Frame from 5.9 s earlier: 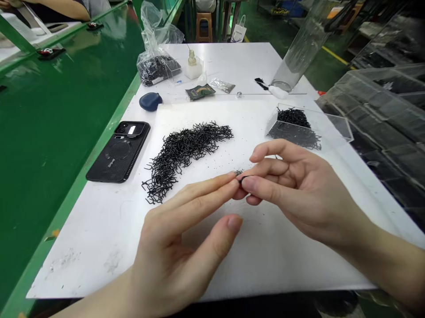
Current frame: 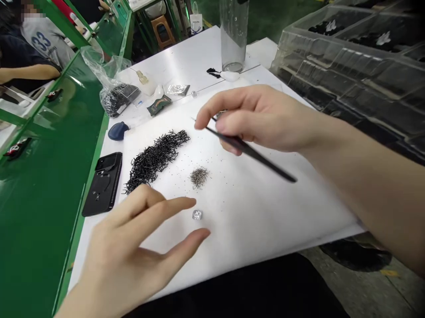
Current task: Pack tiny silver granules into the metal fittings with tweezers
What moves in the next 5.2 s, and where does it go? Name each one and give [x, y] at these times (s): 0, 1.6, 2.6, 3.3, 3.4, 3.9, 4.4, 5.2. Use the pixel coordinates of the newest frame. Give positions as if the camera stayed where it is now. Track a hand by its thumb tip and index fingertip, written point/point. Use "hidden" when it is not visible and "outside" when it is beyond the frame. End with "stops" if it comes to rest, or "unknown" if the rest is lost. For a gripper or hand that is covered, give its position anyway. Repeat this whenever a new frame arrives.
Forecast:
black tweezers: [247, 150] [220, 140] [223, 137] [222, 137] [221, 137] [220, 139] [224, 138] [211, 177]
small silver metal fitting: [197, 215] [186, 213] [191, 213] [191, 214] [190, 214] [189, 215] [191, 214] [185, 207]
right hand: [204, 133]/[201, 137] [204, 169]/[206, 168] [204, 171]/[203, 167] [201, 169]/[204, 166] [200, 169]/[203, 167] [199, 176]/[204, 168] [201, 171]/[205, 167] [202, 211]/[192, 209]

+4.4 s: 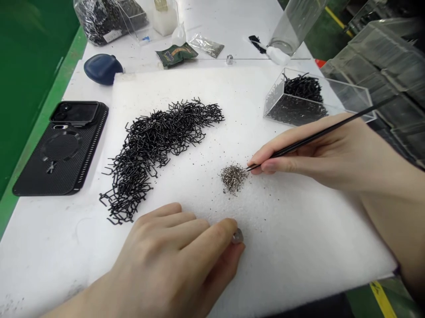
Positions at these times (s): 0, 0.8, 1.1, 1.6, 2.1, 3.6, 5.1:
black tweezers: [321, 133] [305, 193] [302, 191] [308, 186] [298, 193] [282, 205] [300, 206]
small silver metal fitting: [237, 236] [233, 220] stops
left hand: [227, 232]/[226, 251] [221, 218]/[216, 241] [221, 220]/[217, 239] [223, 216]/[218, 238] [220, 219]/[217, 235] [227, 219]/[217, 242] [221, 221]/[217, 236]
right hand: [248, 170]/[250, 165] [251, 232]/[248, 233] [250, 232]/[244, 229] [248, 228]/[245, 228] [225, 283]/[215, 219] [218, 279]/[213, 219] [245, 235]/[250, 240]

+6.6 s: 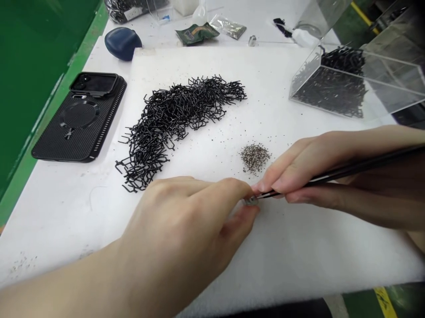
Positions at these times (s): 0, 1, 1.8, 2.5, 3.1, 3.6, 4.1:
black tweezers: [345, 172] [334, 176] [333, 176] [339, 177] [371, 165] hidden hidden
left hand: [230, 203]/[228, 216] [247, 188]/[225, 214] [247, 186]/[228, 217] [251, 190]/[231, 213] [246, 205]/[248, 198] unknown
right hand: [269, 200]/[283, 205] [269, 204]/[271, 204] [267, 196]/[265, 203] [275, 207]/[269, 209] [274, 200]/[286, 203] unknown

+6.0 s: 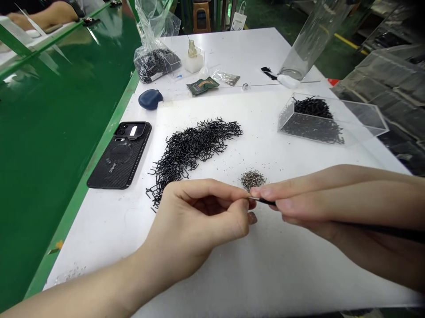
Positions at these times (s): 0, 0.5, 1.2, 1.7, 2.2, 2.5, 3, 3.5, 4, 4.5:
black tweezers: [344, 223] [336, 179] [312, 200] [314, 201] [314, 200] [315, 200] [315, 204] [311, 204] [308, 201] [312, 200]
left hand: [278, 230]/[265, 206] [248, 221]/[259, 232] [233, 218]/[245, 239] [235, 218]/[242, 240] [233, 218]/[243, 237] [236, 221]/[244, 238] [236, 219]/[242, 239] [235, 220]/[244, 242] [232, 219]/[243, 241] [234, 219]/[242, 238]
right hand: [293, 225]/[274, 223] [268, 210]/[276, 218] [267, 217]/[271, 222] [267, 218]/[272, 220] [268, 219]/[274, 223] [271, 221]/[272, 223] [267, 218]/[270, 224] [270, 220]/[274, 227] [269, 219]/[271, 225] [269, 223]/[273, 228]

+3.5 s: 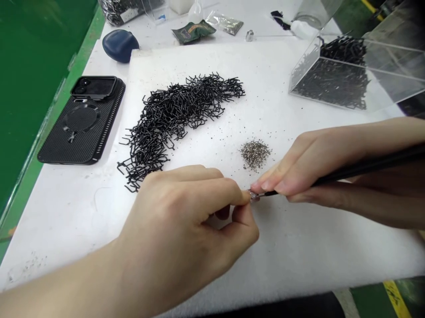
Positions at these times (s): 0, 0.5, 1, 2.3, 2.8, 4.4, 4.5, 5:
left hand: [230, 199]/[239, 223] [227, 198]/[238, 221] [229, 198]/[237, 219] [232, 200]/[246, 218] [231, 199]/[243, 215] [267, 201]/[299, 194] unknown
right hand: [276, 197]/[282, 206] [276, 196]/[281, 203] [274, 200]/[280, 207] [280, 198]/[280, 200] [283, 202]/[277, 204] unknown

